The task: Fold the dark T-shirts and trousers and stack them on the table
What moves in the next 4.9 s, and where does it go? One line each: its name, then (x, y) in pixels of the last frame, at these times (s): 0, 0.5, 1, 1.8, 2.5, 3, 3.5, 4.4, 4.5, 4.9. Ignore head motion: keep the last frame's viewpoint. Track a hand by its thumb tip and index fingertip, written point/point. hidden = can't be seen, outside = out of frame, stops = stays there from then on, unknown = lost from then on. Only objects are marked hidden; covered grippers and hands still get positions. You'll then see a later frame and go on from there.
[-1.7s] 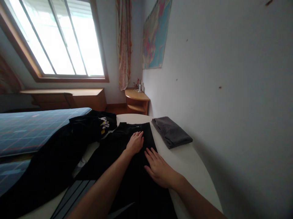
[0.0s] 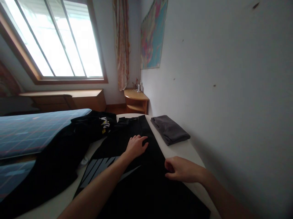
black T-shirt with grey Nike logo: (135, 162) (132, 164) (132, 166) (133, 166) (134, 167) (137, 174) (138, 175) (130, 172) stops
left hand: (147, 143)/(147, 138) (144, 144)/(144, 139) (143, 146)/(144, 138) (143, 142)/(144, 137) (143, 143)/(144, 135) (145, 163)/(143, 150) (136, 157)/(134, 146) (105, 135)/(106, 134) (100, 133)/(100, 132) (98, 132)/(97, 130)
right hand: (169, 178)/(168, 173) outside/(148, 188) (152, 177)/(145, 174) (154, 185)/(147, 185) (143, 180)/(140, 160) (153, 163)/(150, 161) (142, 142)/(145, 139) (142, 139)/(142, 139) (142, 139)/(142, 139) (137, 143)/(139, 139)

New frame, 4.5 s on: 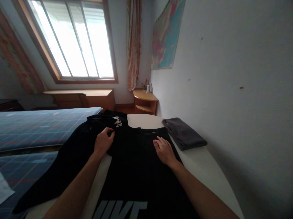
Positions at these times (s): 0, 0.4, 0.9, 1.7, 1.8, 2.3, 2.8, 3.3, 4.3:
left hand: (114, 132)/(113, 131) (112, 131)/(111, 129) (114, 131)/(115, 129) (124, 142)/(126, 138) (127, 149)/(130, 142) (111, 157)/(118, 151) (116, 155)/(118, 156) (120, 160)/(121, 159) (120, 158)/(124, 148)
right hand: (154, 142)/(153, 141) (150, 145)/(151, 141) (127, 156)/(126, 146) (134, 134)/(133, 132) (132, 137)/(132, 133) (137, 140)/(137, 135) (132, 138)/(134, 134) (125, 127)/(128, 132) (125, 131)/(123, 131)

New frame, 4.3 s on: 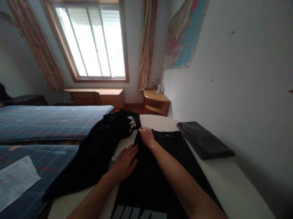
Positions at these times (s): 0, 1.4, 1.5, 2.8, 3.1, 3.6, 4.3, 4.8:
black T-shirt with grey Nike logo: (158, 176) (159, 177) (160, 177) (174, 184) (172, 181) (163, 168) (164, 167) (163, 165)
left hand: (135, 160)/(139, 150) (134, 154)/(135, 153) (136, 155)/(138, 154) (167, 177)/(168, 162) (167, 174)/(164, 157) (159, 152)/(155, 141) (159, 154)/(155, 142) (159, 171)/(155, 155)
right hand: (140, 132)/(137, 132) (141, 138)/(140, 138) (141, 135)/(143, 135) (162, 149)/(162, 141) (162, 154)/(164, 143) (163, 152)/(167, 140) (165, 148)/(165, 140) (166, 145)/(165, 138)

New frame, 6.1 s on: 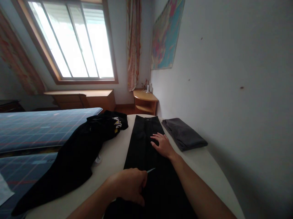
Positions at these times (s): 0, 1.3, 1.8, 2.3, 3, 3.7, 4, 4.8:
black T-shirt with grey Nike logo: (148, 159) (149, 161) (149, 158) (149, 158) (150, 160) (151, 162) (152, 168) (151, 166)
left hand: (140, 205)/(142, 190) (143, 176)/(150, 169) (145, 175)/(150, 178) (145, 191)/(150, 193) (148, 194)/(153, 198) (149, 200)/(158, 175) (144, 183)/(152, 164) (143, 182)/(152, 164)
right hand: (152, 143)/(150, 138) (150, 149)/(146, 140) (149, 154)/(144, 147) (149, 153)/(145, 145) (150, 153)/(146, 145) (150, 154)/(148, 149) (156, 148)/(150, 146) (154, 143)/(148, 136)

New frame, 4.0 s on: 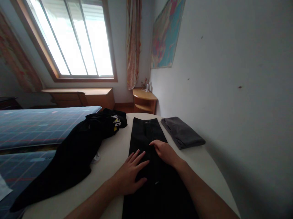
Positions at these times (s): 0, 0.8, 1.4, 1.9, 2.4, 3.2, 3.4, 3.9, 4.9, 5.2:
black T-shirt with grey Nike logo: (150, 165) (150, 164) (148, 159) (149, 155) stops
left hand: (142, 180)/(150, 162) (142, 179)/(151, 161) (145, 167)/(146, 157) (143, 165)/(144, 154) (141, 166)/(147, 160) (145, 196)/(156, 189) (147, 195)/(156, 194) outside/(157, 204) outside/(126, 204) (119, 203)/(128, 205)
right hand: (155, 146)/(149, 144) (153, 141)/(147, 134) (150, 152)/(148, 143) (150, 142)/(147, 138) (156, 164)/(149, 168) (153, 165)/(149, 168) (152, 163)/(149, 166) (149, 166)/(146, 149) outside/(163, 197) (170, 200)/(161, 198)

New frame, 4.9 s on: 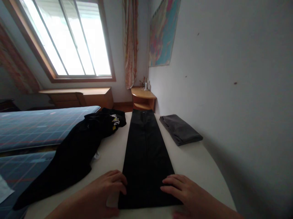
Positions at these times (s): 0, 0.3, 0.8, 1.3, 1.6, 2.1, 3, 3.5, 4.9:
black T-shirt with grey Nike logo: (146, 151) (146, 151) (146, 151) (145, 157) (147, 151) (146, 144) (148, 168) stops
left hand: (113, 214)/(126, 199) (119, 198)/(128, 200) (120, 196)/(135, 195) (126, 199)/(135, 199) (132, 149)/(135, 148) (135, 137)/(136, 136) (129, 179)/(130, 167) (130, 182)/(134, 169) (140, 188)/(144, 182)
right hand: (175, 215)/(161, 191) (168, 193)/(160, 192) (164, 193)/(156, 187) (186, 204)/(163, 211) (172, 152)/(159, 155) (156, 141)/(148, 137) (172, 184)/(164, 165) (171, 181)/(172, 174) (158, 183)/(151, 177)

